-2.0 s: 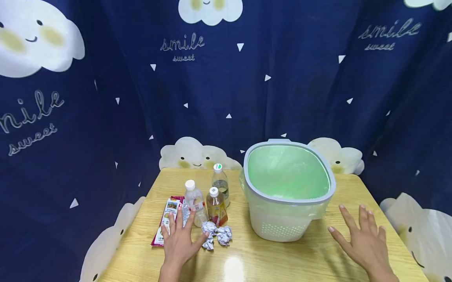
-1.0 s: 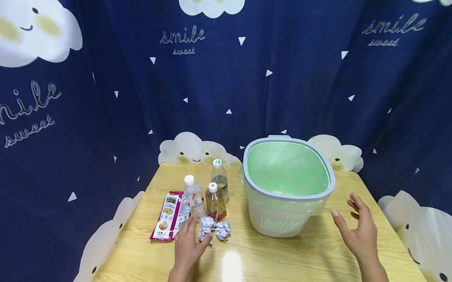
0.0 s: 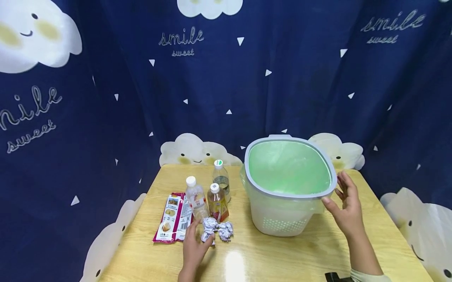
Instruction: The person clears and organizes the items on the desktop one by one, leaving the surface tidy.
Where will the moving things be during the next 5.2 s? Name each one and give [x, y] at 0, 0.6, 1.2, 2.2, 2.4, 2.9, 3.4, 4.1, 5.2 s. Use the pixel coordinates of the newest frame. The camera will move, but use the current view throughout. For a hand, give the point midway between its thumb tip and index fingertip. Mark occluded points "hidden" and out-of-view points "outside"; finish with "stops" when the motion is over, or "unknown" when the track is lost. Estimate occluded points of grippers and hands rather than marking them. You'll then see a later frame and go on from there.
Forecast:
crumpled white paper ball: [210, 225] [210, 225] [210, 224] [211, 224] [211, 224] [209, 225] [205, 224] [207, 219] [206, 214]
left hand: [209, 227] [210, 224] [211, 224] [214, 222] [213, 223] [211, 224] [207, 224] [208, 218] [207, 212]
right hand: [334, 184] [327, 176] [327, 178] stops

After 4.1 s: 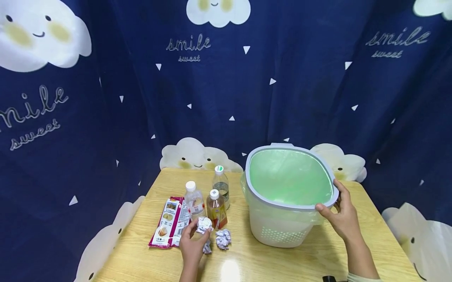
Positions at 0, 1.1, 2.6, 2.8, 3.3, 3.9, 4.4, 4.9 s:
crumpled white paper ball: [205, 226] [204, 220] [211, 197] [213, 193] [216, 182] [222, 170] [227, 163] [237, 159]
left hand: [206, 224] [205, 218] [213, 197] [214, 193] [217, 181] [223, 170] [229, 162] [238, 159]

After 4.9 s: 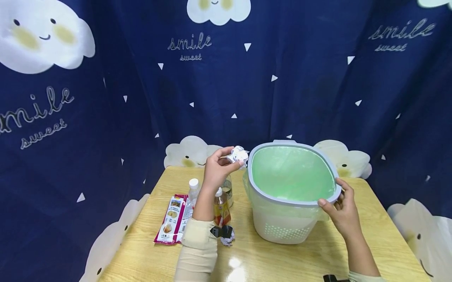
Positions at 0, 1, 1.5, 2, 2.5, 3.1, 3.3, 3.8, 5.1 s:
crumpled white paper ball: [239, 156] [248, 149] [253, 149] [261, 148] [273, 152] [285, 155] [287, 159] [288, 163] hidden
left hand: [240, 156] [249, 148] [255, 148] [263, 148] [274, 150] [287, 154] [289, 157] [290, 161] [272, 166]

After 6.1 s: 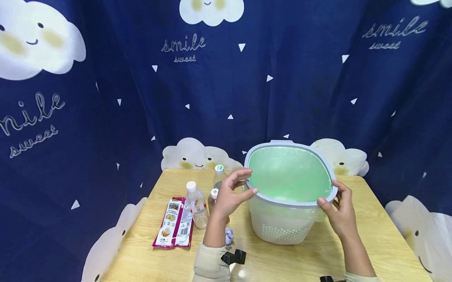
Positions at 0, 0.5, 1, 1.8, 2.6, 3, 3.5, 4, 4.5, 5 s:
crumpled white paper ball: [205, 245] [205, 245] [205, 245] [205, 245] [205, 245] [205, 245] [205, 245] [206, 243] [206, 238] [206, 234]
left hand: [256, 181] [243, 189] [231, 201] [212, 224] [205, 237] [206, 240] [210, 240] [213, 243] [210, 238] [210, 233]

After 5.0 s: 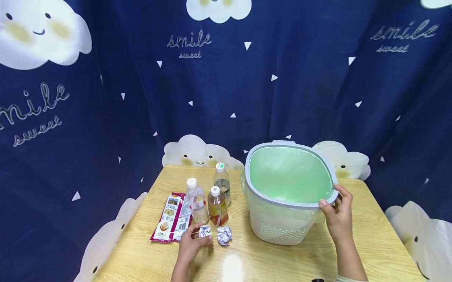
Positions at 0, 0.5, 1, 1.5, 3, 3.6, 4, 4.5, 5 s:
crumpled white paper ball: [205, 232] [203, 224] [206, 215] [209, 209] [229, 181] [234, 169] [238, 160] [244, 153] [251, 151]
left hand: [209, 231] [207, 221] [209, 213] [211, 208] [231, 181] [236, 169] [239, 162] [246, 154] [254, 150]

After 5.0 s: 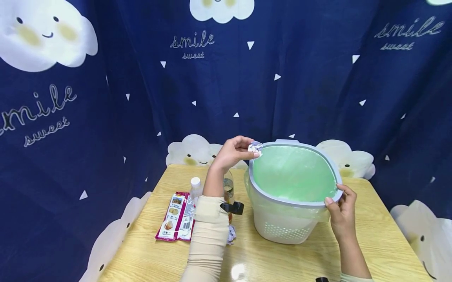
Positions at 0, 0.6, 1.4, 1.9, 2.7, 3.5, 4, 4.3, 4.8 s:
crumpled white paper ball: [255, 150] [263, 153] [274, 148] [284, 149] hidden hidden hidden hidden hidden
left hand: [257, 149] [266, 152] [278, 149] [286, 149] [297, 145] [291, 160] [284, 172] [279, 181] [256, 190]

